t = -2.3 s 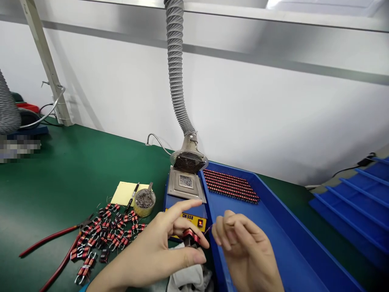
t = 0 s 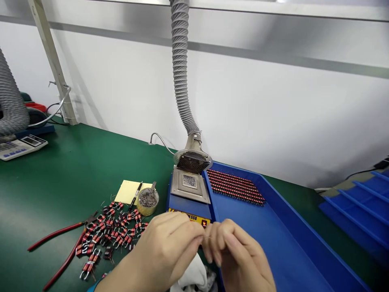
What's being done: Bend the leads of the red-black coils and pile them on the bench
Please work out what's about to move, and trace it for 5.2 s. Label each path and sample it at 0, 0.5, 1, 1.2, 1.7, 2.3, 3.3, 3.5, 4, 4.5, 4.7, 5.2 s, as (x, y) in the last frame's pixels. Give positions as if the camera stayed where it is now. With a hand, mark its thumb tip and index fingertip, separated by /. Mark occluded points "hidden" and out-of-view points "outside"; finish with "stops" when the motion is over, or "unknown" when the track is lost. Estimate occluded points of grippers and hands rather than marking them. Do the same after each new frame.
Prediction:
red-black coil pair with wire leads: hidden hidden hidden (181, 241) (181, 240) (181, 239) (180, 239) (180, 239) (181, 240) (182, 240) (179, 238) (188, 217)
left hand: (198, 230)/(203, 245) (198, 233)/(203, 247) (197, 234)/(204, 250) (195, 229)/(203, 244) (195, 231)/(202, 246) (195, 228)/(200, 245) (198, 237)/(203, 253) (198, 232)/(203, 249) (197, 236)/(205, 253) (201, 234)/(204, 250) (199, 228)/(201, 241) (198, 226)/(199, 205)
right hand: (222, 228)/(215, 254) (217, 228)/(214, 261) (217, 226)/(213, 260) (211, 235)/(209, 236) (218, 229)/(213, 256) (211, 234)/(208, 243) (218, 226)/(214, 267) (207, 239)/(207, 239) (216, 226)/(212, 261) (208, 231)/(206, 241) (227, 221)/(223, 234) (194, 221)/(189, 209)

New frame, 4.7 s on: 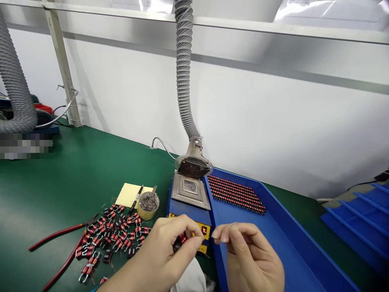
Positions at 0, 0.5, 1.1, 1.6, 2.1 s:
red-black coil pair with wire leads: (180, 241) (189, 221) (175, 230) (170, 231) (171, 231)
left hand: (199, 232)/(201, 245) (199, 230)/(200, 209) (166, 190)/(166, 193) (177, 206)/(177, 208) (178, 212)/(180, 211)
right hand: (226, 226)/(223, 239) (195, 225)/(190, 214) (180, 227)/(178, 224) (176, 228)/(175, 227) (176, 228)/(175, 226)

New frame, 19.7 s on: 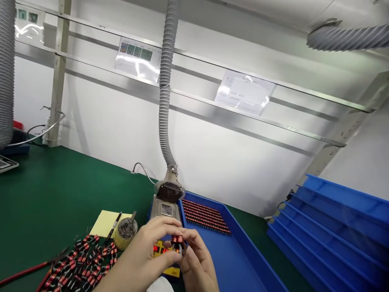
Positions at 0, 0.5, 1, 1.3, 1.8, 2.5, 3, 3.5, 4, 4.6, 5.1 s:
red-black coil pair with wire leads: (177, 242) (171, 238) (178, 235) (182, 252) (180, 252) (175, 243) (172, 243) (170, 243) (167, 240) (167, 242) (167, 248)
left hand: (178, 247)/(190, 234) (180, 223)/(180, 231) (185, 237)/(182, 217) (189, 271)/(187, 228) (187, 270)/(186, 232) (186, 242)/(188, 240) (178, 229)/(178, 246) (184, 241)/(183, 253) (182, 235)/(180, 247) (181, 239)/(180, 251) (180, 242)/(179, 255)
right hand: (188, 243)/(182, 238) (175, 236)/(177, 238) (187, 234)/(188, 237) (188, 244)/(182, 253) (189, 244)/(184, 247) (185, 238)/(181, 248) (183, 236)/(180, 245) (183, 241)/(185, 249) (185, 243)/(185, 235) (187, 249)/(181, 240) (192, 247)/(189, 241)

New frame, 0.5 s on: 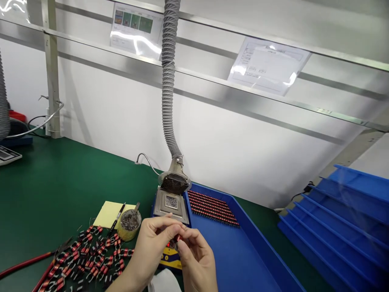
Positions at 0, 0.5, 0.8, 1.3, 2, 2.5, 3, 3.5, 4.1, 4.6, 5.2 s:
red-black coil pair with wire leads: (175, 241) (183, 236) (188, 257) (185, 257) (179, 246) (177, 246) (174, 246) (171, 242) (170, 245) (170, 252) (172, 257)
left hand: (186, 225)/(185, 232) (192, 241)/(188, 214) (197, 281)/(193, 227) (194, 279)/(193, 232) (193, 247)/(196, 243) (184, 231)/(183, 249) (190, 244)/(190, 258) (188, 237)/(186, 251) (187, 242)/(186, 255) (186, 245)/(185, 261) (186, 248)/(190, 260)
right hand: (180, 238)/(183, 239) (194, 237)/(195, 238) (196, 249)/(188, 257) (197, 250)/(190, 252) (192, 240)/(187, 253) (190, 238)/(186, 248) (189, 244)/(192, 254) (191, 246)/(192, 238) (194, 253)/(187, 245) (200, 252)/(197, 246) (197, 255)/(194, 255)

